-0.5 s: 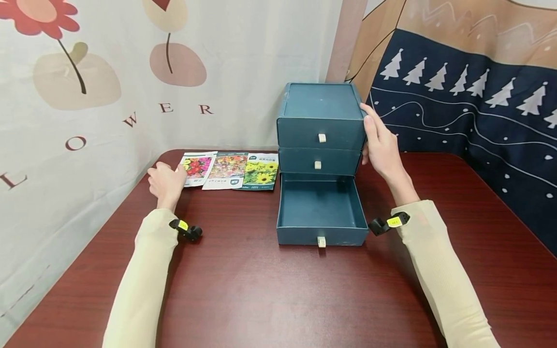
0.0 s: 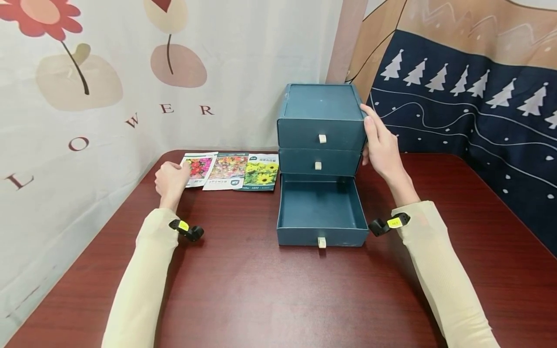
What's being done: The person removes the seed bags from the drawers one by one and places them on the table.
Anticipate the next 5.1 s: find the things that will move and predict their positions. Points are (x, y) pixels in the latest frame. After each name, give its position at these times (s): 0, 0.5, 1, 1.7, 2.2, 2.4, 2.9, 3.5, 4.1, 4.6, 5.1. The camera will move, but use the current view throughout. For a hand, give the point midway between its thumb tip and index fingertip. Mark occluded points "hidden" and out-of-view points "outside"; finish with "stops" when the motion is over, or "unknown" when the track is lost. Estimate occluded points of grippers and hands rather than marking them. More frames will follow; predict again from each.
left hand: (174, 166) (181, 160) (194, 153) (208, 149) (216, 152) (219, 152) (230, 155) (245, 160) (255, 165) (266, 171) (275, 178)

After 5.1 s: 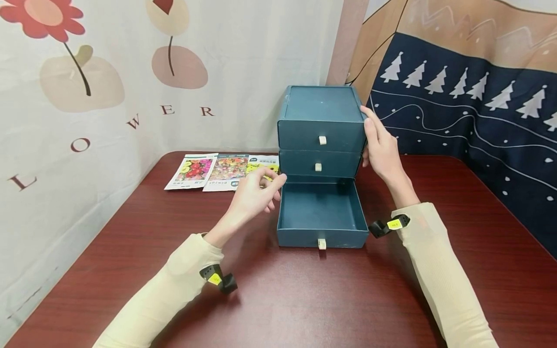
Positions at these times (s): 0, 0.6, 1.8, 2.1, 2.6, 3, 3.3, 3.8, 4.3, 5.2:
left hand: (275, 180) (282, 189) (298, 208) (300, 214) (305, 223) (310, 230) (311, 239) (316, 245) (314, 251) (318, 256)

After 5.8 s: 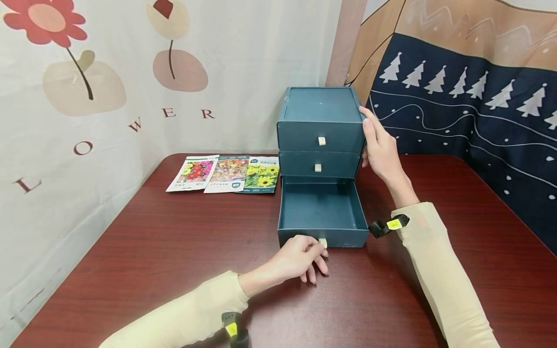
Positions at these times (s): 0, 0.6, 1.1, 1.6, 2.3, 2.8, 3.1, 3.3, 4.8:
teal drawer with cream pull tab: (322, 215) (321, 212) (321, 210) (320, 207) (320, 204) (319, 203) (319, 201) (319, 200) (318, 194)
left hand: (319, 255) (317, 251) (318, 246) (317, 241) (316, 236) (316, 233) (316, 229) (315, 226) (314, 211)

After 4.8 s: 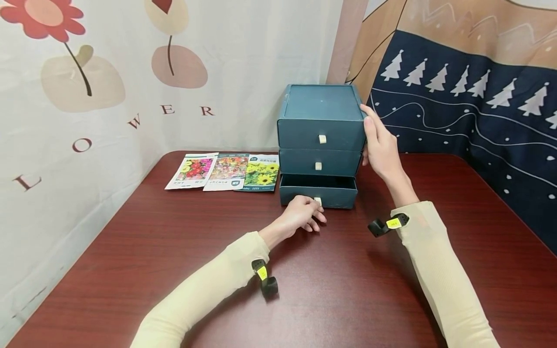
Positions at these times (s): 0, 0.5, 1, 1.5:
left hand: (315, 209) (314, 205) (314, 199) (314, 194)

